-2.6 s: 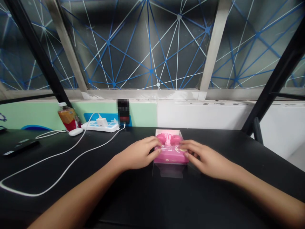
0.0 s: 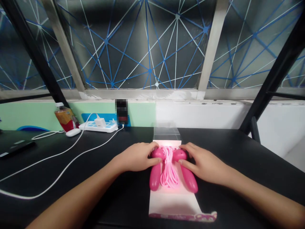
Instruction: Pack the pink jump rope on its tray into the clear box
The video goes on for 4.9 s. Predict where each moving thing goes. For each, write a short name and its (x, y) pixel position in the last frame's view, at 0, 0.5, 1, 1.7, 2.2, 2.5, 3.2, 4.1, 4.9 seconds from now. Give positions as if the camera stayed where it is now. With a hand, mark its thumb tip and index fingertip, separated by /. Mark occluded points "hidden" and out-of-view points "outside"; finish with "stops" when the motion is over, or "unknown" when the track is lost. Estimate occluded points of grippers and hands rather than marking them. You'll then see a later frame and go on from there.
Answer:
left hand: (161, 161)/(160, 149) (162, 157)/(160, 152) (158, 157)/(159, 151) (157, 158)/(157, 152) (156, 158)/(156, 152) (156, 158)/(157, 152) (155, 158)/(157, 152) (153, 159)/(156, 151) (162, 157)/(162, 149)
right hand: (181, 161)/(178, 150) (182, 158)/(178, 153) (182, 157)/(175, 150) (182, 158)/(177, 150) (180, 162)/(173, 149) (180, 162)/(177, 151) (179, 160)/(173, 151) (176, 156)/(177, 153) (168, 187)/(158, 173)

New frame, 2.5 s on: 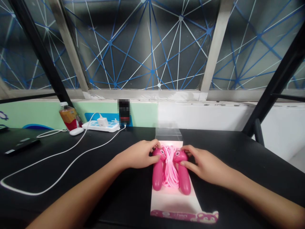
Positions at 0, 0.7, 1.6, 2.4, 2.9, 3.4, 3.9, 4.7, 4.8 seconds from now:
pink jump rope: (171, 167) (170, 166) (168, 166) (173, 164) (172, 165) (170, 166) (171, 166) (173, 155) (174, 155)
pink and white cardboard tray: (173, 184) (173, 184) (173, 184) (176, 185) (176, 184) (175, 184) (175, 185) (176, 176) (176, 176)
clear plastic box: (169, 134) (169, 134) (169, 134) (169, 134) (169, 134) (169, 137) (170, 139) (173, 143) (174, 143)
left hand: (160, 158)/(160, 152) (159, 158)/(160, 152) (157, 158)/(159, 151) (166, 158)/(165, 149) (156, 140)/(160, 132) (157, 142)/(159, 138) (157, 146)/(162, 140) (160, 152)/(169, 147) (160, 152)/(168, 146)
right hand: (183, 163)/(181, 152) (183, 160)/(176, 152) (180, 156)/(180, 154) (172, 187)/(161, 172) (177, 190)/(164, 176) (179, 190)/(165, 180) (178, 190)/(164, 180) (175, 213)/(165, 192) (180, 227)/(166, 211)

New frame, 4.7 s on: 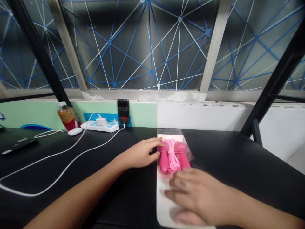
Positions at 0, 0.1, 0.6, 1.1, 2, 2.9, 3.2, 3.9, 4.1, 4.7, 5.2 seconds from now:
pink jump rope: (173, 156) (173, 156) (170, 148) (170, 147) (170, 144) (171, 141) stops
pink and white cardboard tray: (175, 177) (175, 177) (172, 164) (171, 158) (171, 153) (172, 150) stops
left hand: (160, 153)/(169, 148) (160, 153)/(168, 147) (159, 154)/(167, 150) (161, 152)/(164, 153) (160, 166)/(165, 151) (160, 158)/(165, 148) (159, 157)/(164, 150) (159, 157)/(162, 152) (159, 158)/(163, 153) (160, 158)/(164, 153) (163, 160)/(164, 150)
right hand: (175, 214)/(165, 193) (180, 228)/(166, 212) (176, 202)/(167, 180) (186, 169)/(179, 158) (186, 168)/(178, 151) (189, 160)/(182, 149) (191, 160)/(182, 148) (188, 160)/(182, 150) (188, 162)/(182, 161) (185, 172)/(182, 164) (185, 159)/(179, 149)

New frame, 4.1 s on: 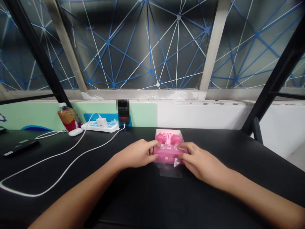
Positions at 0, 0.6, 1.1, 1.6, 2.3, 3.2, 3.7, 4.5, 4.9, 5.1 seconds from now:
left hand: (157, 157)/(161, 152) (158, 157)/(162, 152) (161, 159)/(162, 149) (161, 156)/(165, 147) (160, 157)/(163, 152) (159, 155)/(160, 152) (156, 155)/(158, 151) (158, 155)/(163, 149) stops
right hand: (186, 161)/(180, 160) (183, 171)/(180, 163) (183, 158)/(177, 148) (184, 158)/(176, 155) (183, 158)/(175, 157) (186, 160)/(176, 155) (186, 159)/(175, 154) (186, 155)/(180, 151) stops

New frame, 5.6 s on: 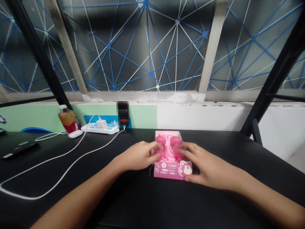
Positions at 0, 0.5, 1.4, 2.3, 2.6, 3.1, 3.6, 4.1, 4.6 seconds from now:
pink jump rope: (169, 148) (167, 146) hidden (170, 171) stops
pink and white cardboard tray: (171, 160) (169, 161) hidden (173, 189) stops
clear plastic box: (169, 148) (168, 144) (168, 135) stops
left hand: (161, 156)/(162, 152) (159, 149)/(158, 150) (157, 135)/(157, 131) (160, 160)/(157, 156) (159, 161)/(157, 156) (159, 160)/(160, 154) (158, 160)/(160, 154) (160, 160)/(160, 155) (162, 161)/(162, 155)
right hand: (188, 177)/(177, 153) (184, 186)/(173, 188) unknown

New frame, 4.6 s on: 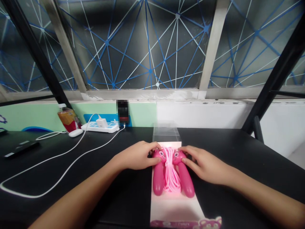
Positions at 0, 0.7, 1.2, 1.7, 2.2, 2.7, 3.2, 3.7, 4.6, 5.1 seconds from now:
pink jump rope: (171, 170) (172, 168) (172, 166) (171, 164) (171, 163) (173, 155) (172, 150) (170, 147) (170, 145) (169, 141)
pink and white cardboard tray: (173, 189) (176, 187) (176, 187) (174, 180) (175, 178) (176, 173) (174, 169) (170, 156) (172, 155) (171, 149)
clear plastic box: (166, 135) (166, 135) (166, 135) (167, 135) (169, 137) (173, 142) (173, 145) (170, 146) stops
left hand: (162, 160)/(162, 154) (163, 159)/(162, 153) (161, 151)/(162, 148) (158, 143)/(159, 136) (155, 145)/(160, 140) (159, 152)/(167, 146) (157, 153)/(166, 149) (161, 152)/(165, 149) (161, 165)/(166, 147) (162, 165)/(167, 148)
right hand: (184, 160)/(177, 151) (178, 194)/(167, 174) (178, 197)/(163, 181) (176, 187)/(163, 178) (178, 182)/(164, 174) (181, 177)/(168, 170) (178, 217)/(169, 192) (186, 174)/(176, 169) (183, 161)/(178, 144) (187, 163)/(179, 146)

